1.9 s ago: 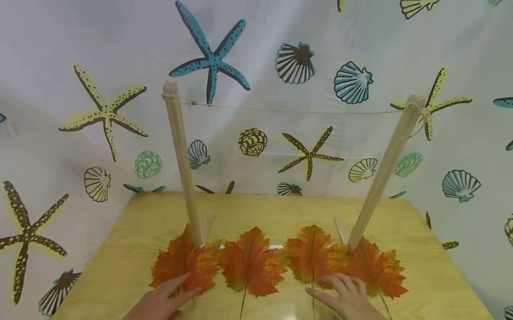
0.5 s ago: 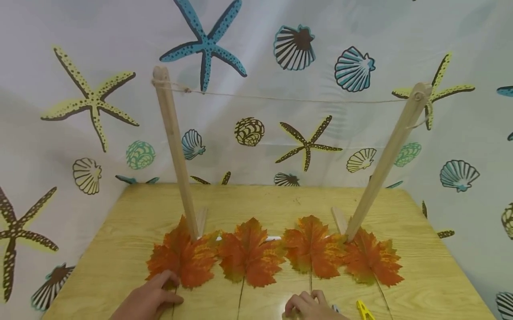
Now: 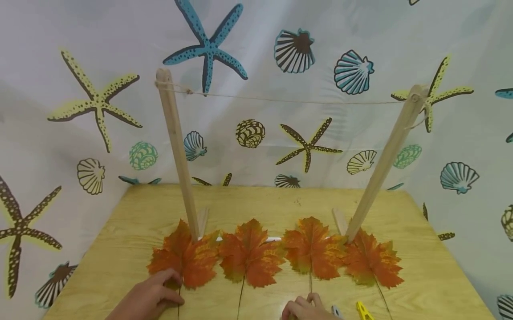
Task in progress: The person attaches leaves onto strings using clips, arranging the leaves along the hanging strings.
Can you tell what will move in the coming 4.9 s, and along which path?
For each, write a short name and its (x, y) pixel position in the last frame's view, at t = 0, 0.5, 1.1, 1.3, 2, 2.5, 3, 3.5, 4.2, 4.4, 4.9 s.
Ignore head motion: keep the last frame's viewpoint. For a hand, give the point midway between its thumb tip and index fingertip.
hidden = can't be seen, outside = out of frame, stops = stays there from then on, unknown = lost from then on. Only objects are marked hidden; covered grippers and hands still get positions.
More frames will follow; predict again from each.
orange maple leaf: (184, 258) (183, 259) (183, 260) (184, 262) (190, 265) (195, 269) (196, 284) (206, 281) (212, 272) (213, 269) (210, 256)
grey clothespin: hidden hidden hidden hidden (283, 316) (278, 313) (269, 304) (269, 280) (267, 262) (265, 255) (257, 224)
left hand: (178, 289) (178, 291) (184, 287) (185, 288) (196, 283) (203, 274) (201, 251) (205, 235) (209, 226) (209, 222) (206, 209)
right hand: (268, 309) (268, 313) (264, 309) (265, 306) (268, 300) (265, 297) (255, 289) (255, 270) (249, 245) (247, 240) (239, 215)

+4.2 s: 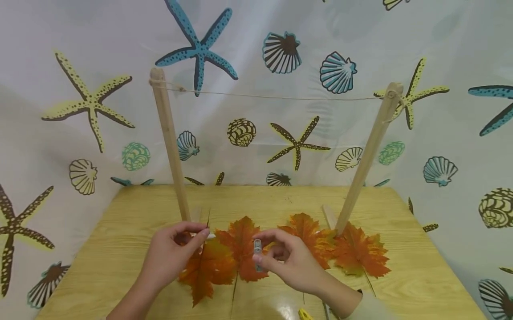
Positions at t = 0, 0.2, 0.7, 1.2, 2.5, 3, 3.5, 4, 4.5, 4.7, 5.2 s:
orange maple leaf: (205, 267) (206, 264) (202, 250) (199, 234) (200, 201) (201, 186) (197, 176) (195, 170) stops
grey clothespin: (258, 253) (256, 247) (248, 217) (236, 194) (207, 129) (200, 113) (190, 88) (186, 74) (188, 83) (190, 88) (190, 88)
left hand: (201, 222) (202, 218) (198, 204) (197, 192) (191, 159) (190, 143) (187, 132) (184, 124) stops
right hand: (241, 238) (238, 233) (231, 208) (220, 190) (191, 129) (184, 113) (175, 86) (169, 68) (172, 78) (173, 83) (175, 85)

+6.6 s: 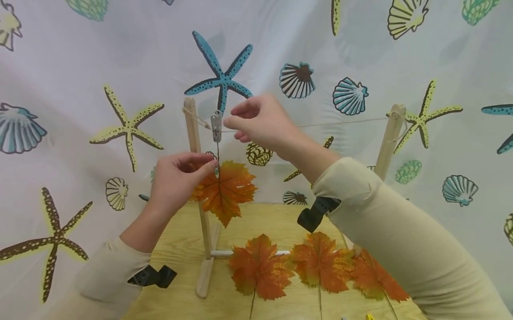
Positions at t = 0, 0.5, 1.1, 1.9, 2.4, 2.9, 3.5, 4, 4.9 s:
left hand: (207, 161) (207, 170) (212, 182) (215, 191) (220, 202) (222, 215) (230, 226) (235, 239) (242, 250)
right hand: (218, 122) (221, 126) (231, 147) (236, 180) (242, 194) (244, 206) (251, 224) (255, 236) (257, 248)

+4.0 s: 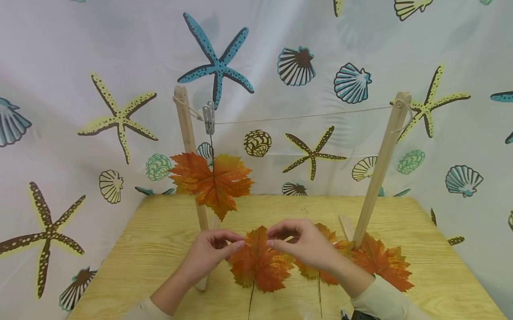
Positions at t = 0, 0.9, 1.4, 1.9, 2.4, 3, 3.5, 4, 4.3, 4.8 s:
left hand: (232, 233) (239, 244) (247, 265) (248, 274) (247, 279) (244, 284) (244, 288) stops
right hand: (253, 231) (255, 243) (263, 258) (274, 275) (290, 293) (300, 311) (305, 315) outside outside outside

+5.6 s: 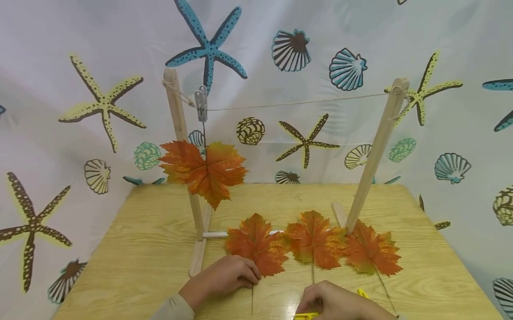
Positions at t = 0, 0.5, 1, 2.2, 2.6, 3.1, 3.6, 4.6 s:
orange maple leaf: (256, 244) (255, 245) (253, 246) (250, 240) (253, 249) (248, 262) (250, 267) (255, 249)
yellow clothespin: (305, 316) (301, 311) (300, 296) (296, 291) (295, 284) (295, 277) (298, 265) (281, 222)
left hand: (244, 273) (246, 272) (247, 272) (254, 265) (257, 257) (254, 246) (253, 234) (249, 214)
right hand: (283, 302) (281, 296) (280, 285) (279, 283) (279, 276) (278, 267) (280, 253) (267, 216)

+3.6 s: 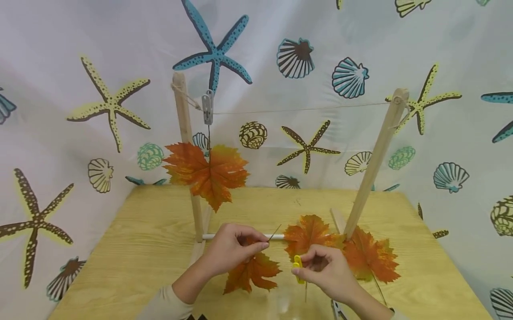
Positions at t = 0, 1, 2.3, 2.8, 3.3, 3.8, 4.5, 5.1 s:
orange maple leaf: (251, 268) (256, 251) (248, 215) (244, 200) (246, 184) (244, 178) stops
yellow clothespin: (298, 268) (283, 224) (266, 157) (257, 134) (247, 114) (244, 99) (244, 103) (242, 109)
left hand: (254, 236) (250, 216) (242, 178) (238, 165) (236, 150) (234, 142) stops
right hand: (280, 256) (269, 218) (254, 158) (243, 134) (234, 116) (232, 102) (230, 105) (227, 110)

